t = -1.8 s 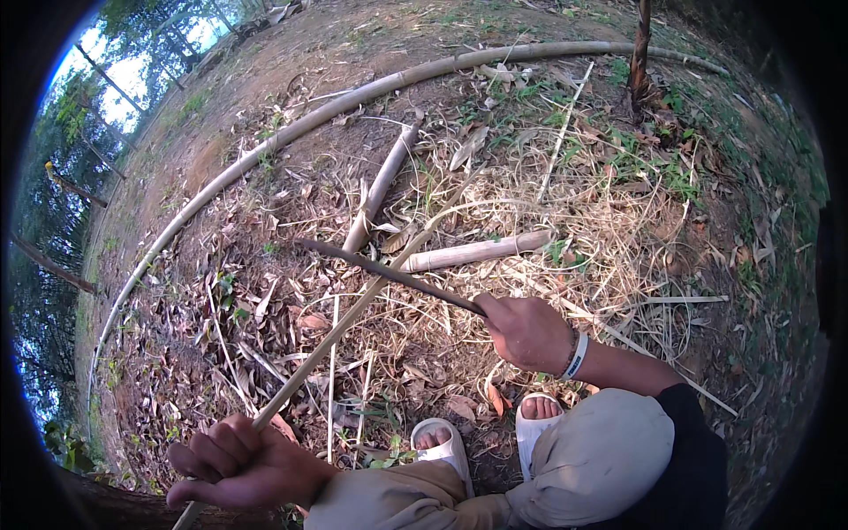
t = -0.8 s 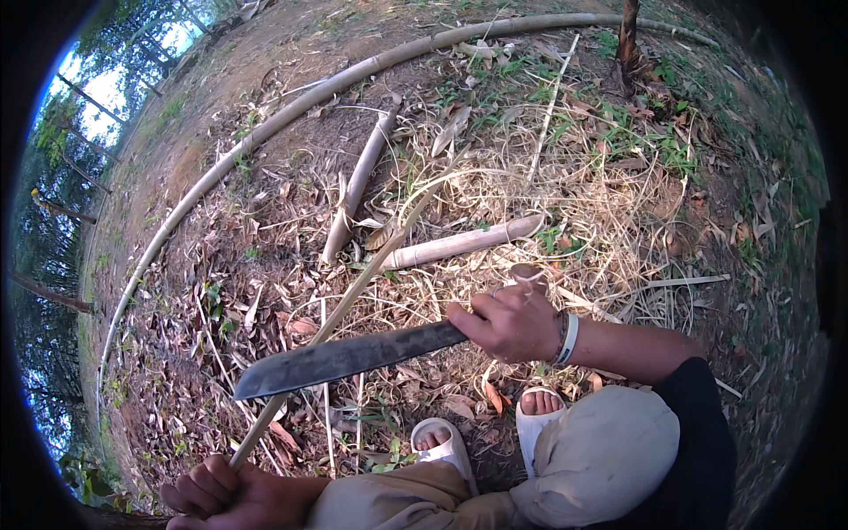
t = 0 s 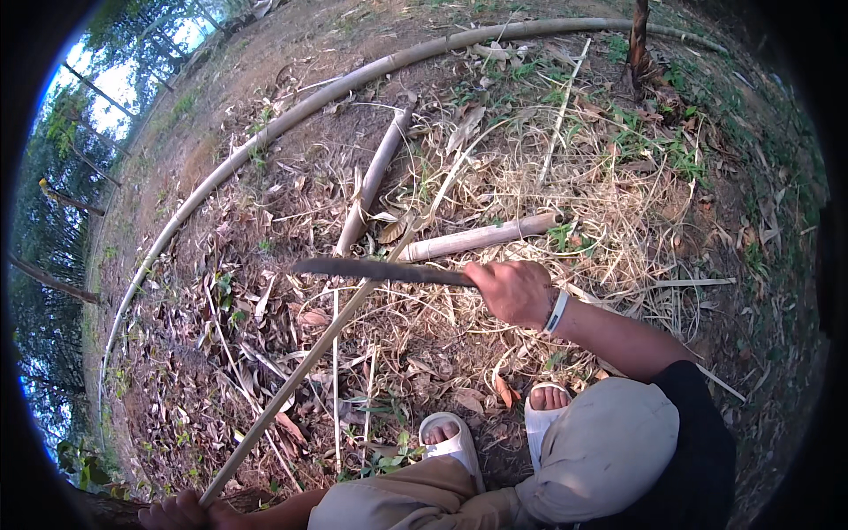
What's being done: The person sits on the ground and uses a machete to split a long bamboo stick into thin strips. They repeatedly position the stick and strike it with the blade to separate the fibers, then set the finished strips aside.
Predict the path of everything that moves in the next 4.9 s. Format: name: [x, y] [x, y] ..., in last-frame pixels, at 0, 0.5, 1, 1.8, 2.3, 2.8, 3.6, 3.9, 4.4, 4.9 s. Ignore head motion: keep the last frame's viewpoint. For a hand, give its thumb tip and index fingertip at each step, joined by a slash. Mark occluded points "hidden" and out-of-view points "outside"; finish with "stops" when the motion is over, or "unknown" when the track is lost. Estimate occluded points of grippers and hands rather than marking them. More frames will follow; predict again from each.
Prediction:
dark-bladed machete: [411, 274] [390, 275] [485, 198] [499, 189] [410, 293] [457, 252] [466, 290] [481, 296] [519, 294] [465, 260]
long thin bamboo strip: [338, 325] [329, 314] [326, 307] [311, 290] [272, 363] [287, 344] [273, 371] [266, 374] [276, 381] [338, 359]
left hand: outside [141, 525]/[173, 521] [137, 483]/[165, 481] [148, 486]/[160, 450] unknown
right hand: [484, 282]/[471, 271] [470, 279]/[463, 270] [522, 229]/[525, 208] [518, 221]/[523, 209] [479, 330]/[479, 311] [493, 296]/[492, 276] [519, 333]/[517, 311] [534, 337]/[533, 320] [548, 339]/[550, 325] [519, 329]/[524, 312]

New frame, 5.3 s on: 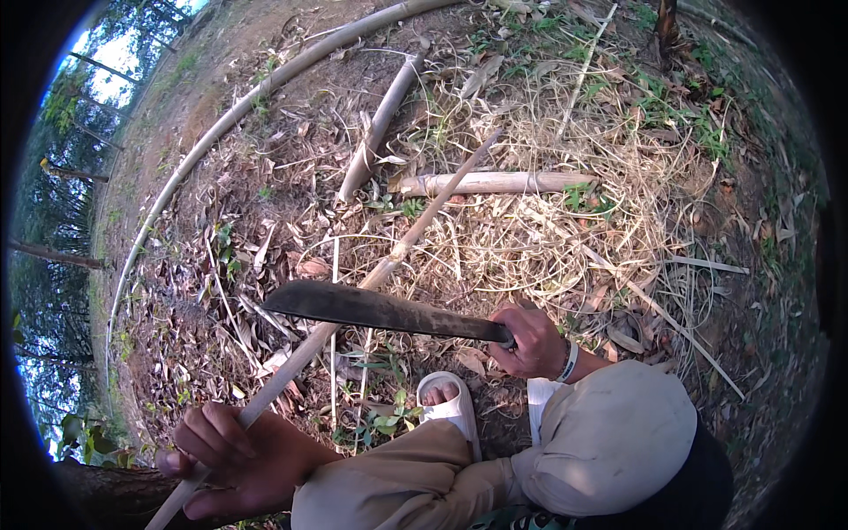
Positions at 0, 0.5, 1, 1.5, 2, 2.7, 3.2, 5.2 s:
dark-bladed machete: [404, 315] [387, 295] [411, 271] [408, 315] [510, 214] [414, 303] [443, 255] [501, 164]
long thin bamboo strip: [338, 315] [325, 309] [330, 309] [352, 303] [380, 296] [352, 281] [358, 281] hidden
left hand: [187, 517]/[196, 467] [159, 505]/[191, 487] [161, 507]/[204, 491] [169, 503]/[212, 488] [174, 472]/[218, 463] [166, 477]/[200, 470] [163, 481]/[199, 471] unknown
right hand: [492, 343]/[494, 322] [479, 326]/[497, 305] [500, 323]/[520, 317] [506, 322]/[526, 314] [545, 250]/[557, 257] [516, 326]/[537, 319] [522, 301]/[544, 298] [530, 184]/[541, 195]

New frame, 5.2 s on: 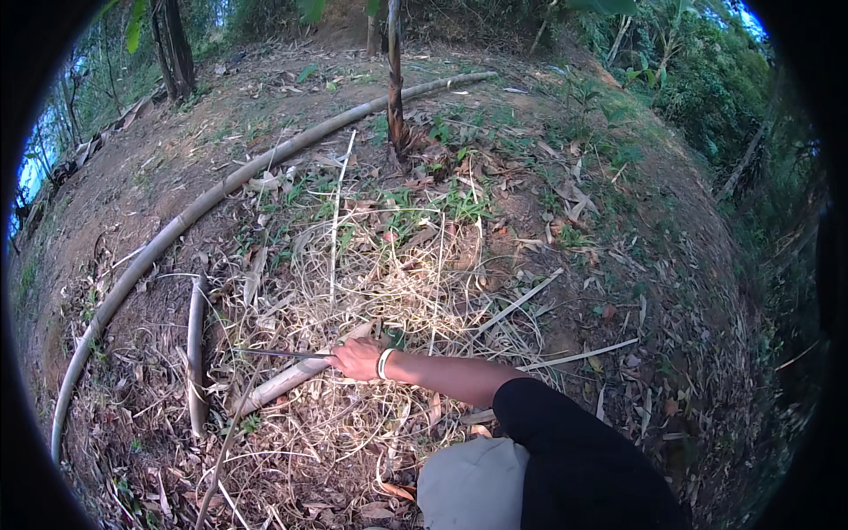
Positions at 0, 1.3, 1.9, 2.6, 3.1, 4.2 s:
dark-bladed machete: [298, 354] [303, 328] [321, 475] [314, 423] [311, 456] [343, 490]
long thin bamboo strip: hidden [240, 439] [270, 452] [301, 463] [308, 445] [291, 452]
right hand: [327, 358]/[343, 359] [322, 341]/[338, 342] [345, 482]/[351, 459] [352, 445]/[369, 438] [347, 461]/[365, 451] [380, 469]/[394, 455]

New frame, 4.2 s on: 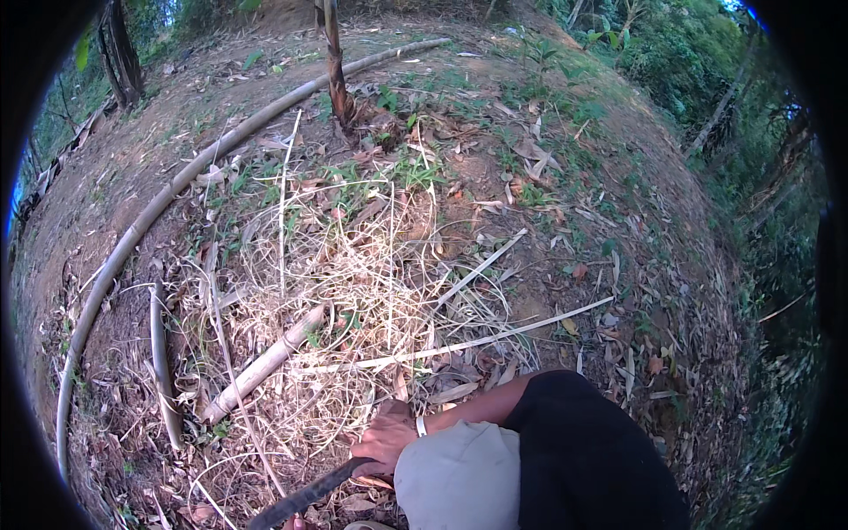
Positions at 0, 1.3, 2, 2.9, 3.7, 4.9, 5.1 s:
dark-bladed machete: [318, 489] [299, 343] [300, 395] [263, 451] [299, 493] [287, 437] [307, 467]
long thin bamboo strip: [262, 453] [266, 454] [270, 453] [225, 421] [262, 444] [282, 440] [277, 435]
left hand: [303, 527]/[301, 522] [299, 519]/[301, 504] [300, 512]/[290, 499] [245, 478]/[239, 470] [294, 507]/[309, 513] [312, 512]/[327, 512] [311, 516]/[323, 517]
right hand: [351, 463]/[365, 446] [343, 363]/[366, 354] [357, 410]/[380, 404] [331, 458]/[362, 462] [339, 481]/[352, 452] [337, 432]/[358, 417] [351, 459]/[368, 437]

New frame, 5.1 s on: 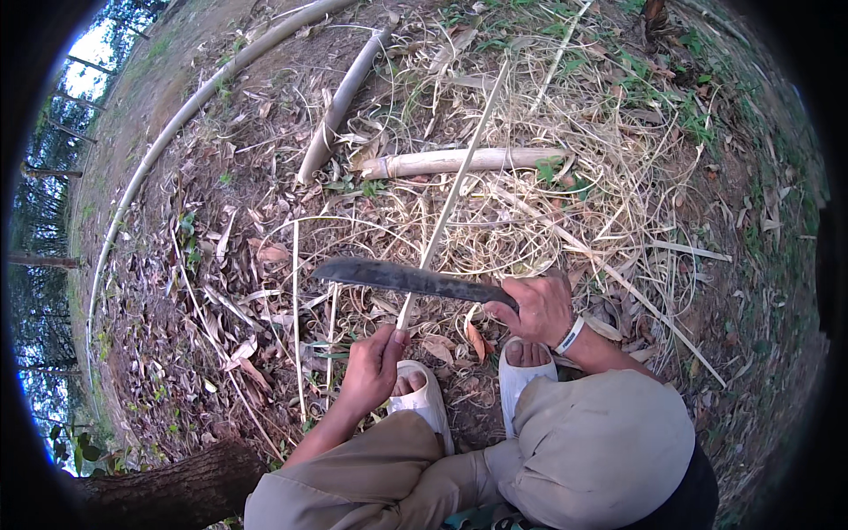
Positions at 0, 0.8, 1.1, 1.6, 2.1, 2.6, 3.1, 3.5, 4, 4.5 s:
dark-bladed machete: [435, 284] [423, 312] [467, 236] [445, 285] [476, 224] [518, 176] [469, 239] [500, 186] [512, 164] [385, 311]
long thin bamboo strip: [437, 232] [441, 240] [440, 242] [448, 250] [435, 272] [426, 291] [428, 301] [413, 309] [390, 302] [428, 230]
left hand: [398, 334]/[404, 342] [395, 344]/[398, 346] [397, 349]/[399, 357] [385, 369]/[381, 372] [370, 390]/[366, 393] [358, 412]/[354, 419] [356, 434]/[347, 428] [349, 434]/[340, 434] [347, 413]/[342, 408] [381, 324]/[392, 339]
right hand: [488, 310]/[517, 301] [485, 308]/[510, 297] [515, 275]/[535, 281] [508, 296]/[531, 288] [528, 254]/[551, 253] [554, 218]/[573, 233] [526, 262]/[545, 259] [546, 222]/[563, 229] [555, 220]/[564, 240] [442, 323]/[472, 308]

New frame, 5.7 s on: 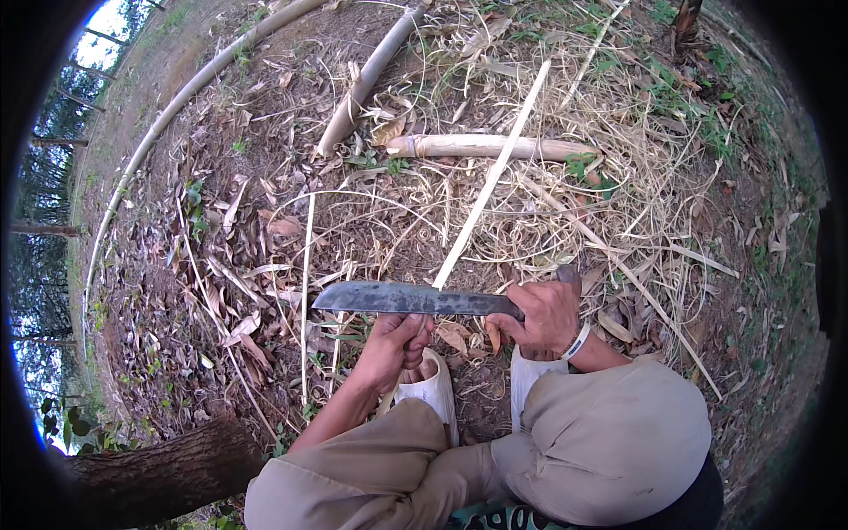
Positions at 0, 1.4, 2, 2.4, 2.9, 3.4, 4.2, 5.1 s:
dark-bladed machete: [435, 302] [593, 206] [416, 324] [509, 207] [541, 175] [400, 324] [455, 252] [559, 179]
long thin bamboo strip: [468, 229] [412, 268] [513, 240] [480, 249] [494, 275] [490, 225] [485, 227] [444, 246]
left hand: [418, 311]/[428, 328] [326, 372]/[333, 392] [434, 326]/[439, 343] [415, 327]/[424, 347] [415, 356]/[426, 377] [438, 330]/[456, 300] [438, 325]/[448, 303] [398, 331]/[410, 342]
right hand: [491, 319]/[520, 307] [615, 255]/[629, 269] [473, 329]/[508, 307] [556, 269]/[575, 274] [567, 234]/[583, 252] [461, 341]/[495, 323] [514, 298]/[538, 295] [592, 248]/[597, 261]

